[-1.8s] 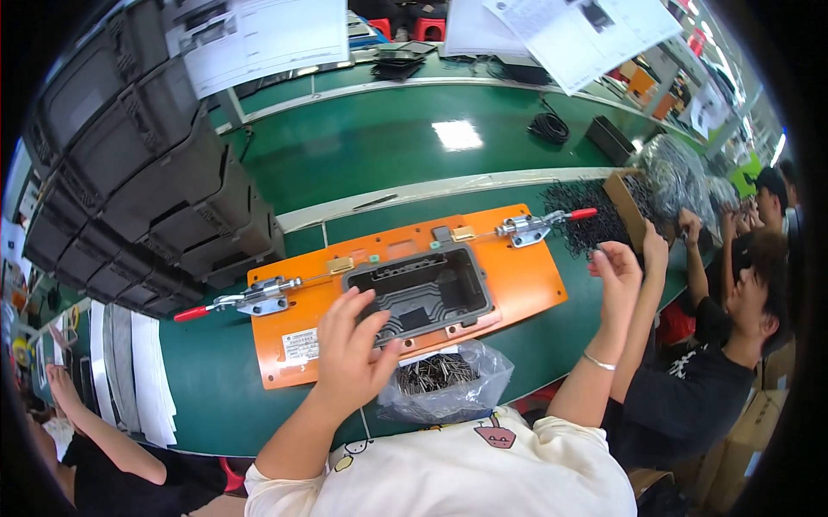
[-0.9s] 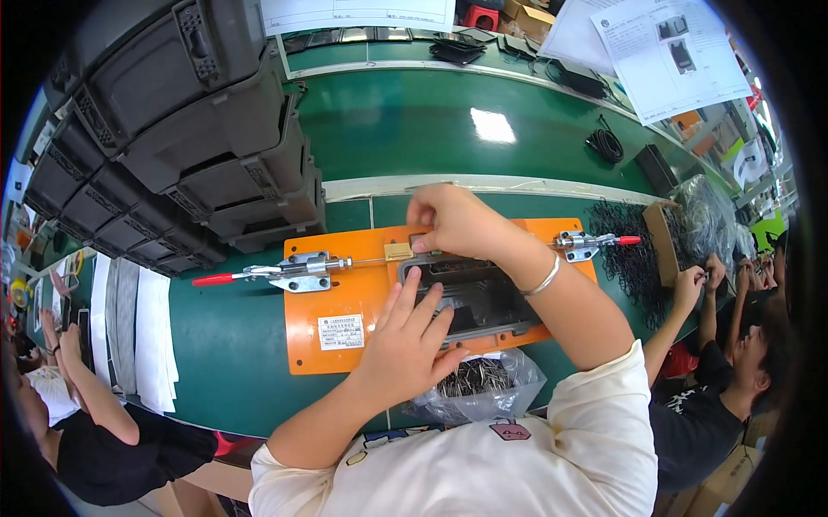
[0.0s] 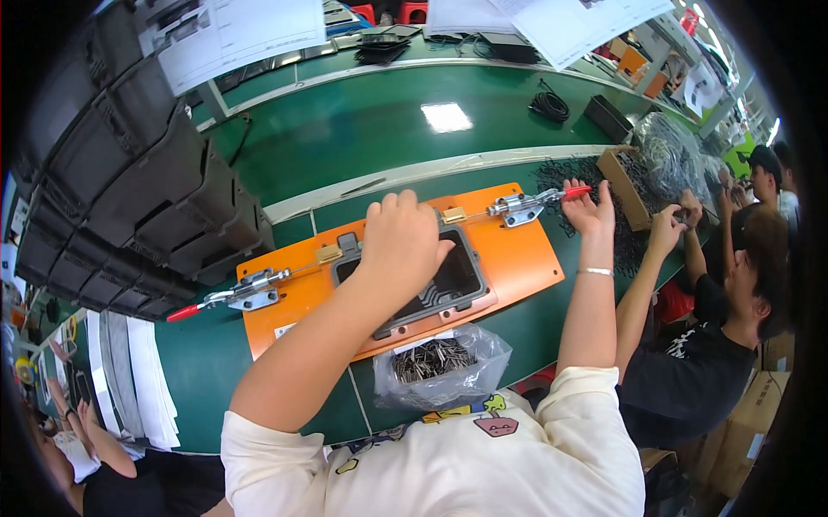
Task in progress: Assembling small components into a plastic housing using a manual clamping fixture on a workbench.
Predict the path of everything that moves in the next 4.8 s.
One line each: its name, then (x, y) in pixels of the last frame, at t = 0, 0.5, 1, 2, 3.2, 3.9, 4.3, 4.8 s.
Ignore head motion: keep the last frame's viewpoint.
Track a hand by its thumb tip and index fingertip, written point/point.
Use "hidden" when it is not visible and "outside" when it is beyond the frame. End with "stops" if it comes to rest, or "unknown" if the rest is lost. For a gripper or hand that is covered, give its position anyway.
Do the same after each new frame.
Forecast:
red-handled toggle clamp lever: (576, 193) (576, 176) (578, 181) (580, 191) stops
red-handled toggle clamp lever: (182, 313) (182, 313) (182, 313) (182, 313) (182, 297) (183, 296) (181, 297) (182, 305)
left hand: (441, 245)/(422, 226) (438, 243)/(424, 229) (436, 245)/(422, 231) (162, 326)/(169, 318) (132, 264)/(148, 289) (133, 265)/(147, 288) (132, 265)/(146, 291) (301, 245)/(290, 258)
right hand: (604, 179)/(581, 181) (594, 123)/(596, 156) (515, 138)/(531, 174) (357, 242)/(356, 220) (357, 252)/(359, 233) stops

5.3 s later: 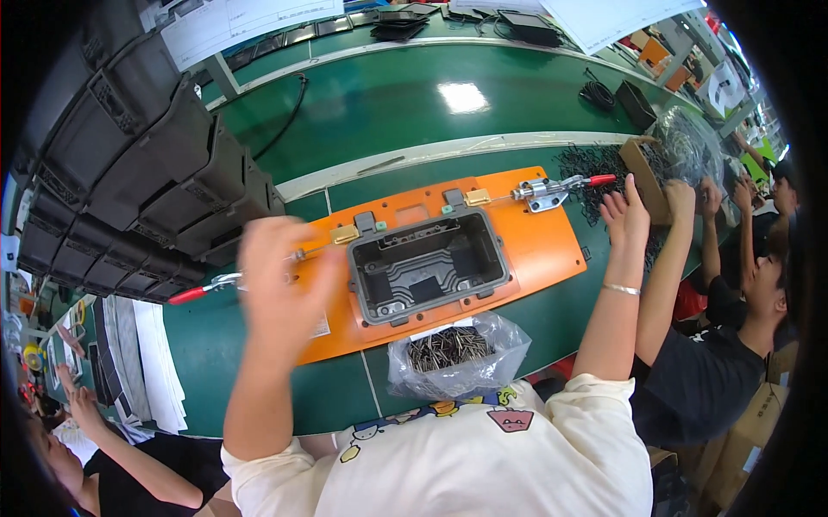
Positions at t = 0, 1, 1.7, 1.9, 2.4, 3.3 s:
dark gray plastic housing: (428, 266) (422, 268) (434, 275) (428, 274) (440, 103) (442, 100)
small gray latch clip: (365, 221) (365, 221) (332, 213) (324, 213) (423, 69) hidden
left hand: (330, 255)/(314, 238) (373, 287)/(329, 290) (358, 264)/(335, 271) (352, 260)/(329, 270) (358, 318)/(328, 295) (403, 291)/(384, 271)
right hand: (628, 173)/(618, 188) (501, 236)/(523, 220) (499, 320)/(539, 334) (489, 317)/(532, 332) (473, 84)/(491, 85) (587, 253)/(594, 248)

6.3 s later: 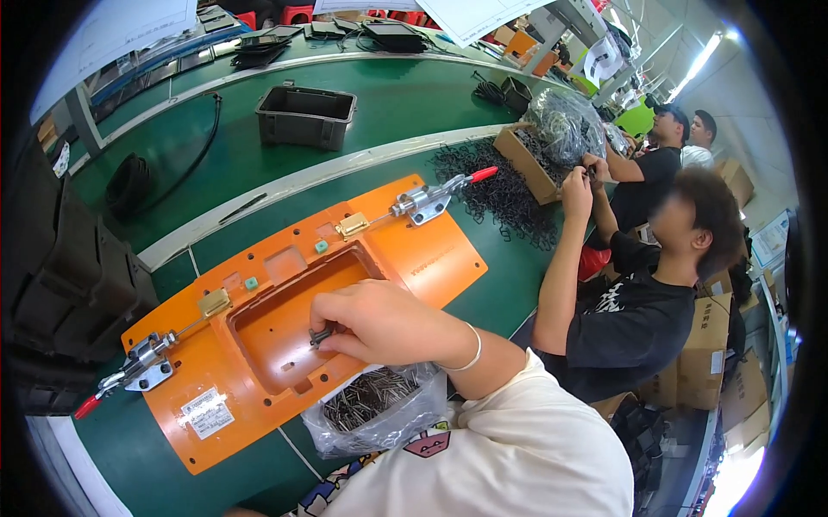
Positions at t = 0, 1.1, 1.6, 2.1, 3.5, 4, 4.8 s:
dark gray plastic housing: hidden hidden hidden hidden (114, 191) (305, 169) (315, 311)
small gray latch clip: (321, 336) (318, 345) (320, 345) (321, 343) (320, 312) (468, 207) (424, 263)
right hand: (329, 346)/(328, 328) (328, 346)/(331, 332) (330, 344)/(334, 329) (331, 341)/(335, 326) (324, 313)/(317, 302) (459, 202)/(453, 168) (426, 265)/(404, 230)

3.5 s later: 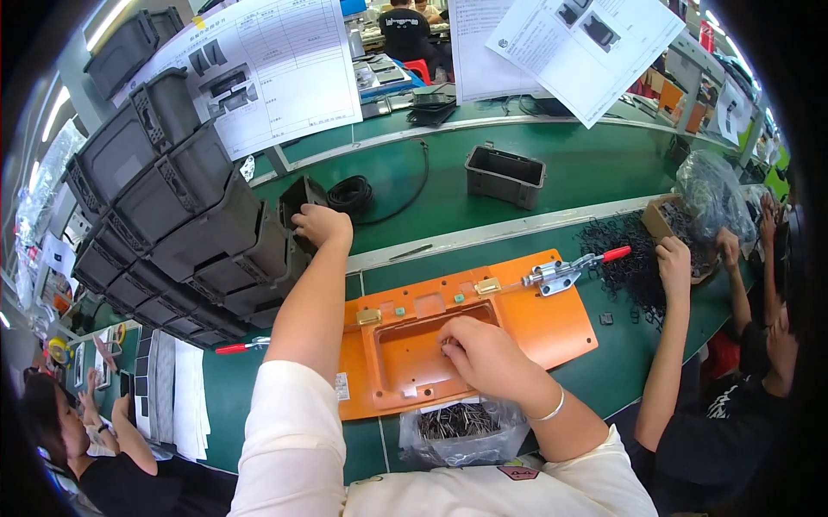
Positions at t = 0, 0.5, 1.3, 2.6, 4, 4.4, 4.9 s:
dark gray plastic housing: (301, 209) (453, 234) (442, 339) (450, 339) stops
small gray latch clip: (444, 344) (567, 289) (500, 331) (439, 375) (469, 283) stops
left hand: (330, 217)/(307, 214) (401, 320)/(408, 287) (410, 397)/(412, 370) (449, 387)/(441, 367) (470, 389)/(445, 333) stops
right hand: (450, 347)/(447, 337) (571, 280)/(569, 249) (519, 327)/(513, 297) (451, 394)/(447, 364) (466, 278)/(470, 272) (467, 282)/(472, 276) (593, 250)/(593, 249)

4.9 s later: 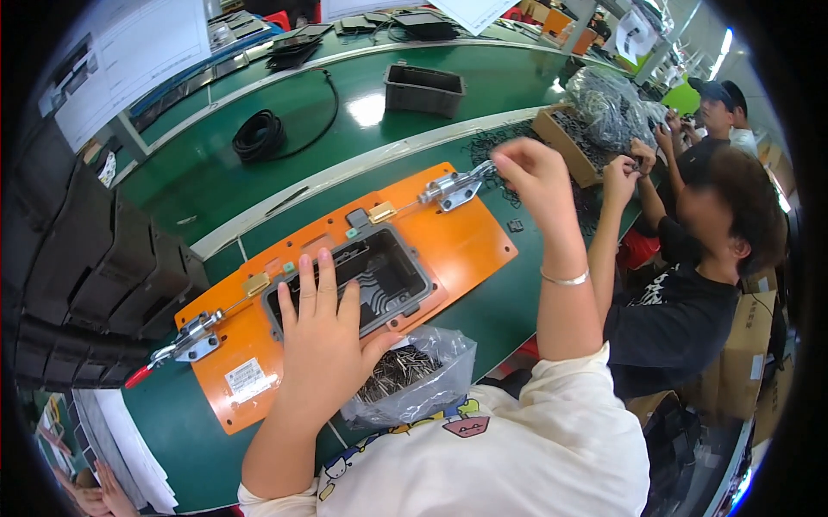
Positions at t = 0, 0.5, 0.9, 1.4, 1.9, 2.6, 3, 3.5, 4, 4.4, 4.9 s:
small gray latch clip: (515, 225) (527, 221) (411, 326) (286, 249) (285, 262) (278, 266) stops
left hand: (391, 337)/(348, 285) (389, 334)/(350, 287) (414, 352)/(399, 345) (393, 342)/(359, 302) (407, 343)/(368, 293) (396, 392)/(396, 385) (363, 372)/(367, 359) (253, 292)/(253, 287) (273, 302)/(266, 268) (378, 235)/(353, 224) (378, 234)/(354, 225)
right hand: (494, 160)/(494, 159) (526, 214)/(526, 216) (417, 312)/(407, 306) (291, 241)/(288, 231) (286, 270)/(288, 254) (441, 367)/(434, 363) (434, 273)/(435, 266) (402, 207)/(399, 199) (516, 157)/(529, 144) (540, 112)/(531, 131) (395, 179)/(396, 158)

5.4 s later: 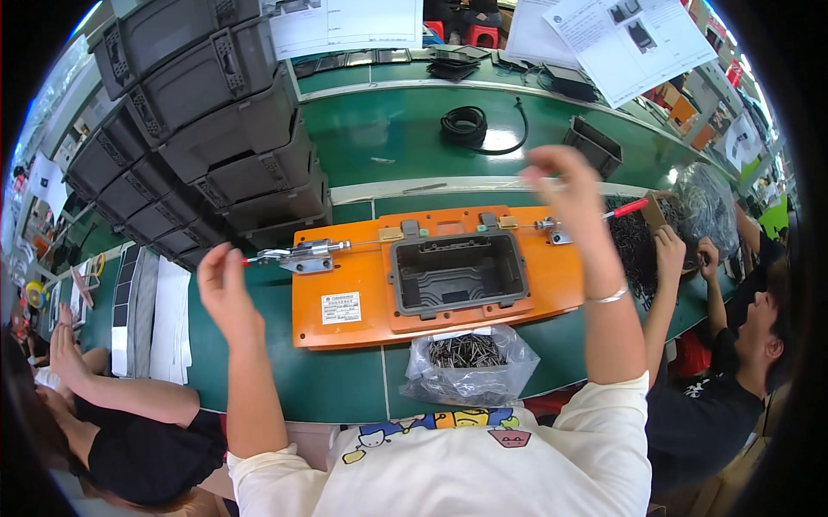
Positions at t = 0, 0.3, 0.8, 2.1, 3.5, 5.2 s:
dark gray plastic housing: (458, 271) (458, 271) (458, 271) (458, 274) (454, 157) (379, 136)
red-handled toggle clamp lever: (238, 262) (233, 265) (220, 247) (232, 264) stops
left hand: (235, 253)/(223, 246) (192, 273)/(211, 268) (178, 221)/(195, 221) (413, 283)/(376, 288) (400, 248)/(376, 232) (501, 300)/(496, 297)
right hand: (525, 173)/(534, 159) (413, 231)/(415, 214) (411, 238)/(422, 226) (511, 276)/(537, 273) (485, 137)/(494, 139) (461, 294)/(461, 225)

